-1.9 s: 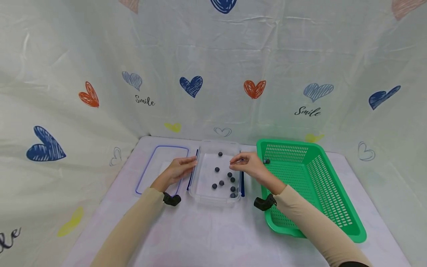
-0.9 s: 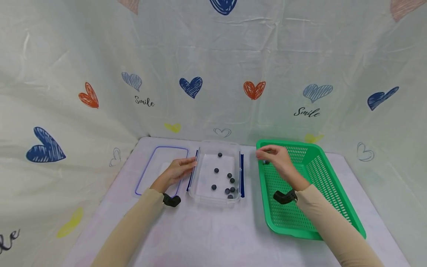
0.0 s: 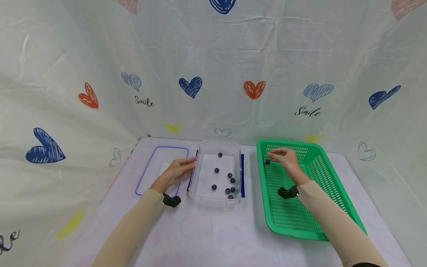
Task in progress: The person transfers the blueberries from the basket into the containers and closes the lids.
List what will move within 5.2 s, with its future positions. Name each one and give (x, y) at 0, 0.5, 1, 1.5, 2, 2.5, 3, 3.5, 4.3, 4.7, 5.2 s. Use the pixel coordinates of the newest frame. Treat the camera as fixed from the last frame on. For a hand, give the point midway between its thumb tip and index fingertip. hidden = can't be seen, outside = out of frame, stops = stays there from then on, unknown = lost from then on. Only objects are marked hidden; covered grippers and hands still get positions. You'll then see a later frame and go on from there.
blueberry: (268, 162) (268, 162) (268, 161) (267, 162) (268, 162) (270, 161) (274, 161) (276, 159) (276, 156) (271, 155) (260, 155)
right hand: (269, 153) (269, 158) (268, 160) (268, 161) (268, 162) (269, 162) (273, 161) (275, 158) (272, 155) (267, 154) (255, 153)

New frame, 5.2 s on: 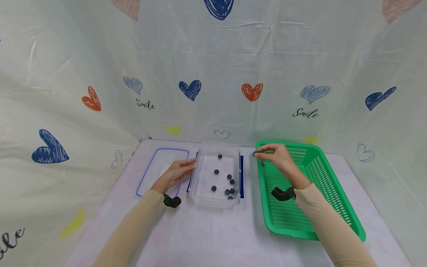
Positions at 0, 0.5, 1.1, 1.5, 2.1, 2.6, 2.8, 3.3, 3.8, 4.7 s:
blueberry: (254, 154) (240, 156) (226, 164) (201, 178) stops
right hand: (254, 154) (240, 157) (230, 163) (235, 159) (262, 151) (266, 157) (266, 159) (265, 162) stops

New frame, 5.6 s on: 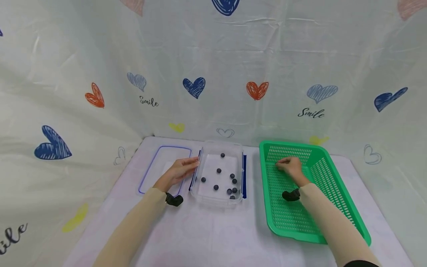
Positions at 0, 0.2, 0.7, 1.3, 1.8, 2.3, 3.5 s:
blueberry: (277, 164) (279, 164) (282, 163) (279, 160) (266, 156) (248, 152) (229, 163)
right hand: (277, 165) (279, 164) (282, 163) (278, 161) (266, 157) (248, 153) (228, 164)

